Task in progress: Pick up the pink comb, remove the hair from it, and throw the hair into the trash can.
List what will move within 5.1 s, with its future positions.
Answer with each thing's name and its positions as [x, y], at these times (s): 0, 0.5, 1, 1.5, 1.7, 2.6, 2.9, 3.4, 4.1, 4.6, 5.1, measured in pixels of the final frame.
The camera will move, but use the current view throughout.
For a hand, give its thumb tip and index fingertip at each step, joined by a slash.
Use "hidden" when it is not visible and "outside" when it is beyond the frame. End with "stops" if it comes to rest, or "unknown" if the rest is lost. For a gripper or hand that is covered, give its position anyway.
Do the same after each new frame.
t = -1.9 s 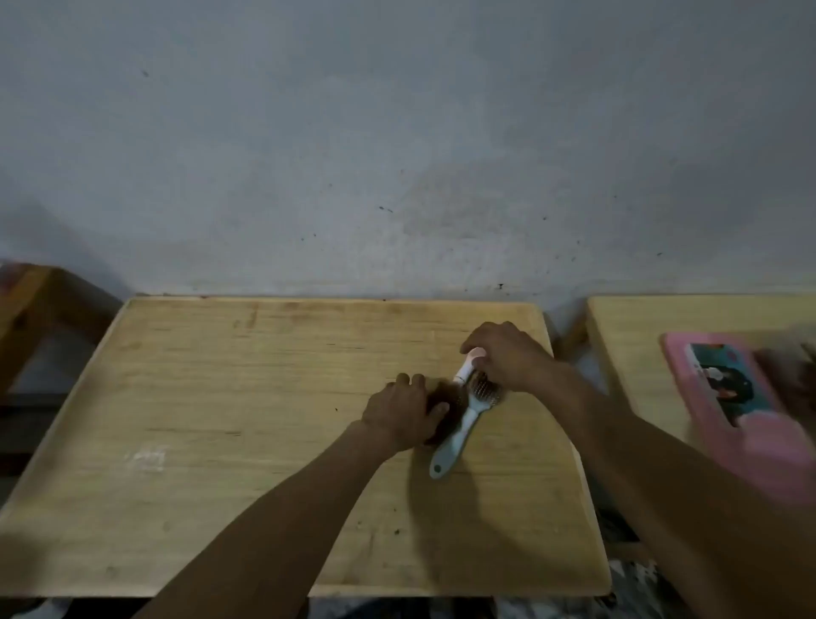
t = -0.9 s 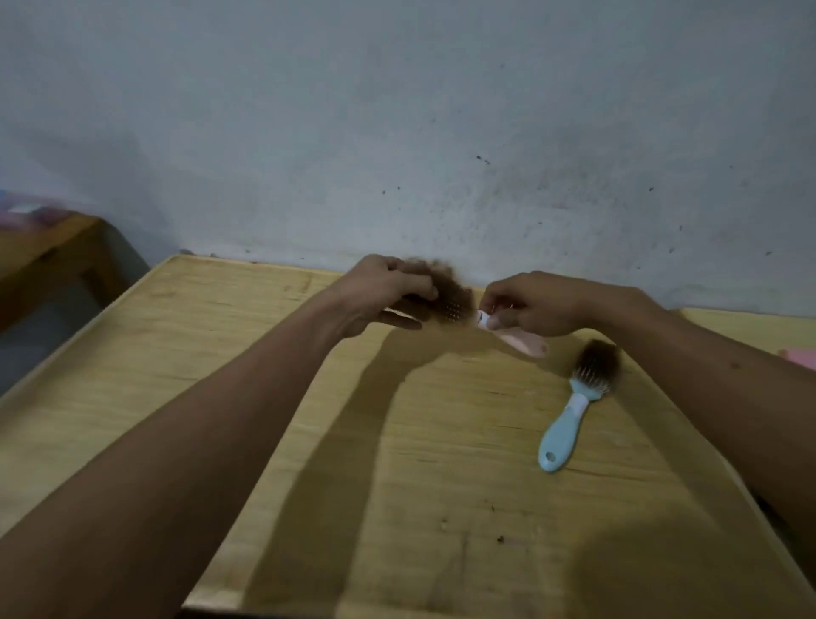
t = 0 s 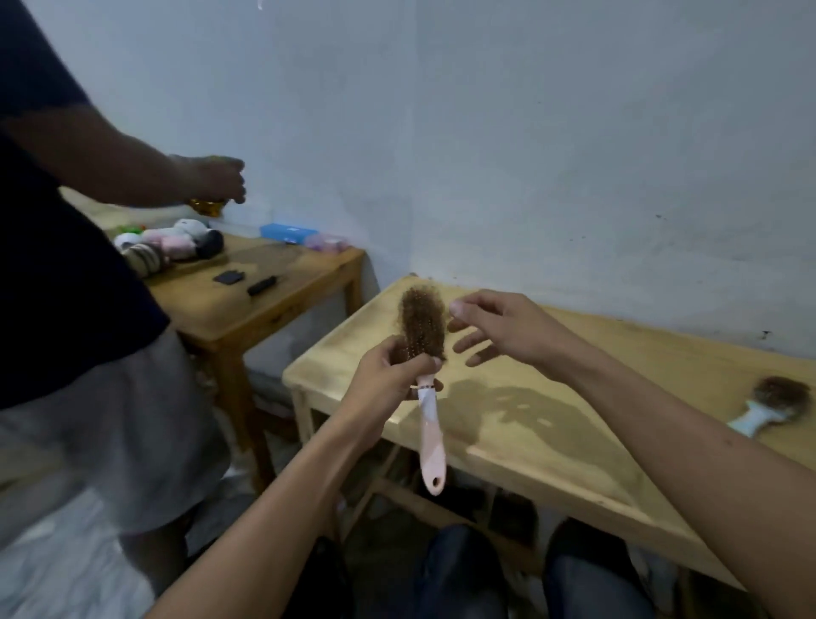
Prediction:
pink comb: [427, 389] [270, 492] [194, 574] outside outside [178, 608] outside [178, 601] [185, 575] outside outside
larger clump of brown hair: [422, 320] [260, 414] [185, 495] [110, 596] [131, 589] [196, 553] [172, 557] [199, 552] [209, 539] [183, 554] [185, 564]
left hand: [435, 366]/[433, 355] [274, 422]/[284, 424] [203, 542]/[183, 513] outside outside [175, 607]/[177, 568] [143, 616]/[142, 575] [173, 614]/[178, 559] [183, 607]/[187, 556] [147, 603]/[155, 587] [111, 592]/[144, 603]
right hand: [452, 308]/[449, 315] [287, 414]/[283, 405] [223, 480]/[219, 471] [238, 520]/[235, 521] [202, 543]/[195, 523] [209, 525]/[207, 514] [227, 532]/[226, 540] [213, 548]/[210, 557] [224, 521]/[224, 531] [228, 532]/[221, 532] [256, 528]/[253, 535]

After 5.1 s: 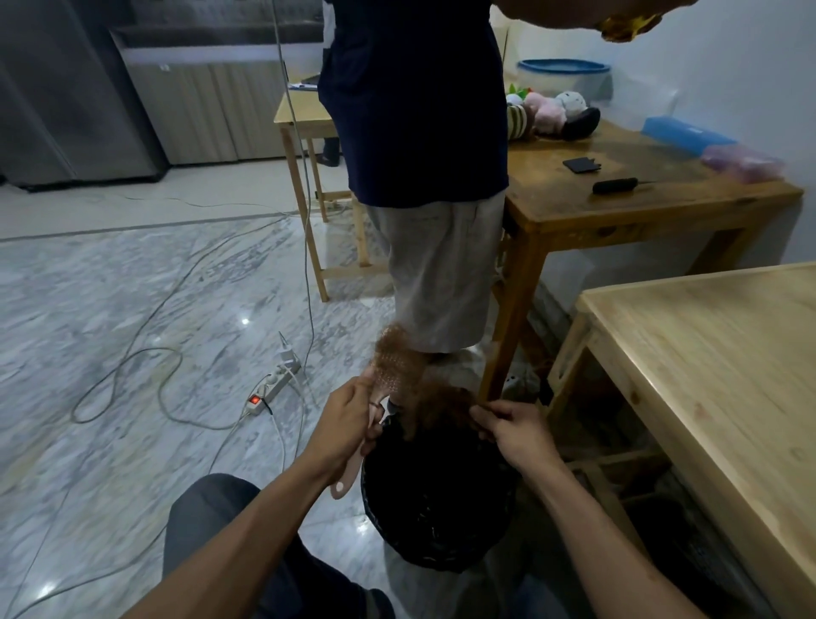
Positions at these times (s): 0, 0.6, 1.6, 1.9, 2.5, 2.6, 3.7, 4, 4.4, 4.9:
pink comb: [376, 408] [375, 399] [385, 401] [403, 405] [401, 412] [397, 410] [381, 404] [411, 404] [370, 393] [419, 395]
larger clump of brown hair: [418, 389] [422, 394] [426, 402] [443, 395] [434, 415] [435, 421] [428, 435] [433, 422] [419, 441] [443, 416]
left hand: [374, 367]/[385, 391] [376, 352]/[379, 383] [386, 407]/[393, 394] [406, 417]/[415, 404] [403, 418]/[411, 405] [399, 417]/[408, 404] [381, 399]/[388, 395] [420, 400]/[426, 381] [372, 389]/[381, 389] [418, 412]/[418, 371]
right hand: [474, 409]/[469, 411] [463, 421]/[459, 424] [462, 419]/[457, 401] [462, 376]/[454, 384] [446, 381]/[441, 372] [453, 383]/[444, 389] [455, 428]/[447, 435] [450, 398]/[454, 378] [440, 408]/[443, 436] [443, 389]/[441, 381]

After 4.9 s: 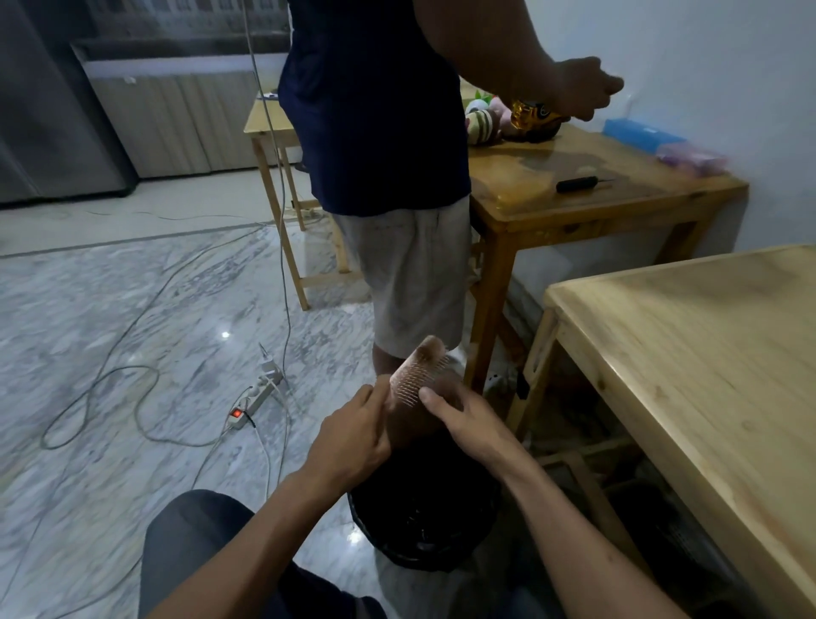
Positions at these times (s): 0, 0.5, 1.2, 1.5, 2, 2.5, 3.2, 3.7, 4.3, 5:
pink comb: [396, 396] [351, 392] [353, 384] [389, 401] [362, 389] [394, 404] [398, 396] [363, 355] [375, 346] [416, 405]
larger clump of brown hair: [421, 415] [410, 438] [410, 441] [408, 436] [403, 444] [409, 439] [406, 444] [409, 453] [397, 469] hidden
left hand: [395, 412]/[395, 372] [350, 396]/[351, 401] [351, 397]/[346, 375] [389, 411]/[387, 378] [361, 402]/[360, 367] [382, 425]/[387, 379] [396, 401]/[411, 369] [363, 354]/[380, 350] [374, 348]/[389, 350] [409, 422]/[419, 407]
right hand: [419, 388]/[418, 381] [433, 423]/[423, 431] [440, 416]/[433, 429] [421, 423]/[430, 381] [444, 398]/[432, 410] [433, 371]/[432, 372] [403, 415]/[406, 390] [455, 460]/[440, 451] [431, 443]/[417, 446] [441, 383]/[440, 396]

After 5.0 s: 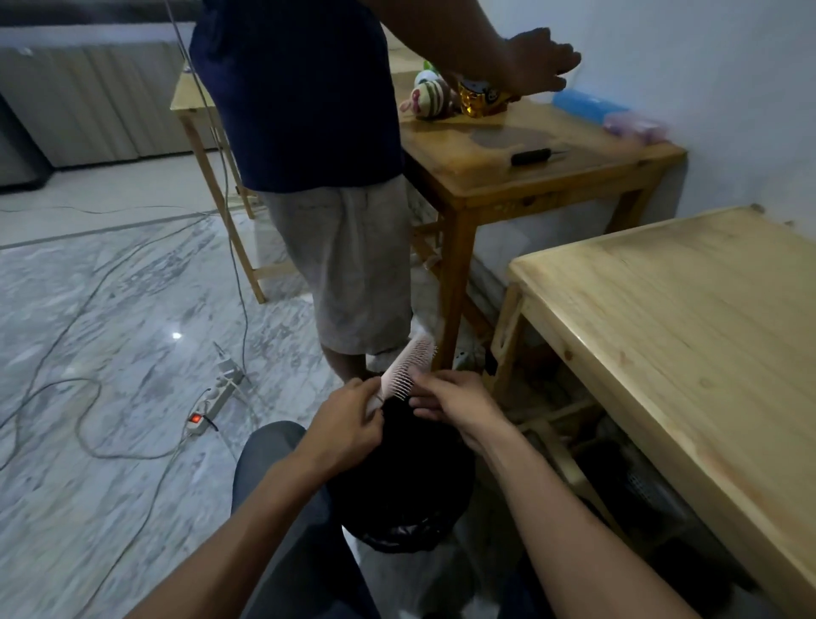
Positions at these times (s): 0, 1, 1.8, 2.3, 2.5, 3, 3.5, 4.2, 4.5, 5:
pink comb: [386, 393] [353, 431] [330, 398] [352, 394] [347, 398] [296, 378] [306, 373] [333, 387] [342, 386] [303, 363]
left hand: [380, 411]/[390, 394] [347, 446]/[359, 436] [325, 416]/[332, 388] [335, 418]/[349, 388] [320, 426]/[341, 393] [294, 393]/[293, 357] [303, 389]/[297, 348] [328, 399]/[332, 374] [331, 405]/[343, 379] [296, 381]/[300, 358]
right hand: [410, 368]/[410, 381] [402, 379]/[395, 391] [433, 419]/[431, 430] [389, 364]/[385, 366] [397, 376]/[393, 380] [414, 398]/[404, 403] [421, 433]/[410, 412] [406, 393]/[403, 380] [385, 362]/[379, 361] [413, 403]/[402, 404]

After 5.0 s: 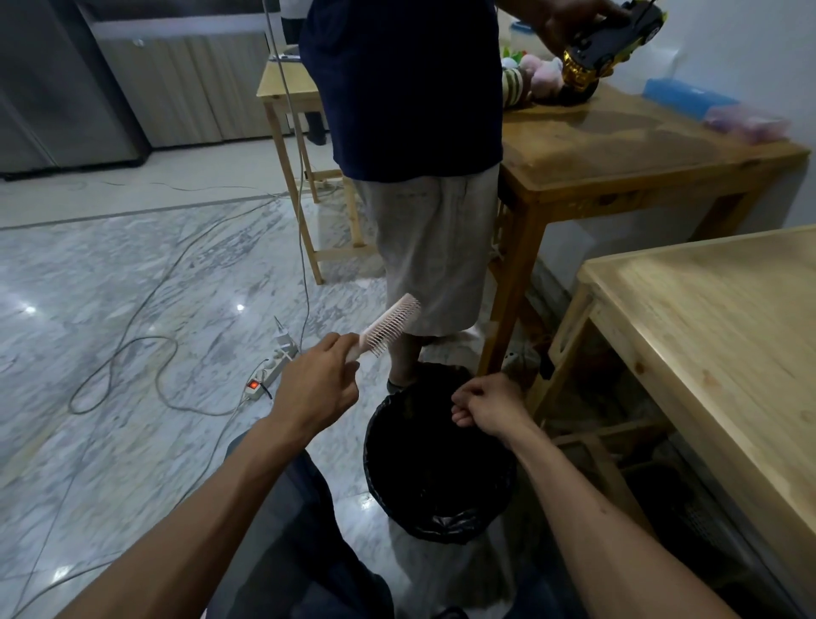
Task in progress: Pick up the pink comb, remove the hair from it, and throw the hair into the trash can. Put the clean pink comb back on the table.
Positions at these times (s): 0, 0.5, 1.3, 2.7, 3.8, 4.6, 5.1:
pink comb: [361, 345] [411, 362] [384, 351] [649, 276] outside outside outside
left hand: [353, 361]/[359, 340] [399, 379]/[410, 354] [387, 357]/[376, 354] [650, 309]/[646, 282] outside outside unknown
right hand: [463, 397]/[452, 397] [432, 371]/[426, 367] [470, 397]/[457, 386] [757, 229]/[732, 250] outside outside unknown

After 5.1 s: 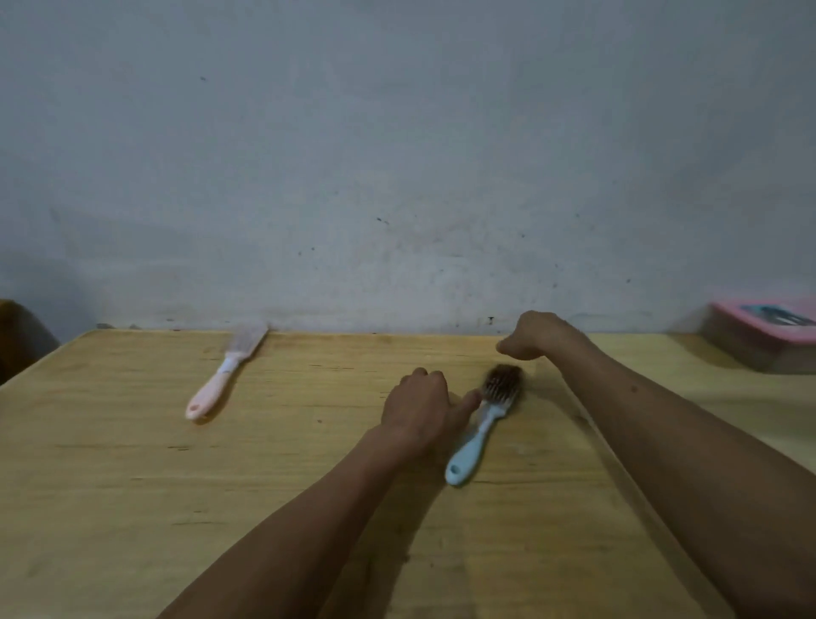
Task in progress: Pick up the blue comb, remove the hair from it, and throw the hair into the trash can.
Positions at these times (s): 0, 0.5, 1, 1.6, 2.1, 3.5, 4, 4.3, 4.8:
light blue comb: [486, 425] [445, 413] [156, 527] hidden hidden hidden hidden hidden hidden
smaller clump of brown hair: [504, 382] [466, 358] [263, 370] outside outside outside outside outside outside
left hand: [479, 389]/[439, 404] [463, 397]/[456, 390] [258, 376]/[258, 413] outside unknown
right hand: [504, 347]/[522, 348] [473, 329]/[476, 342] [288, 363]/[286, 354] outside outside outside outside outside outside

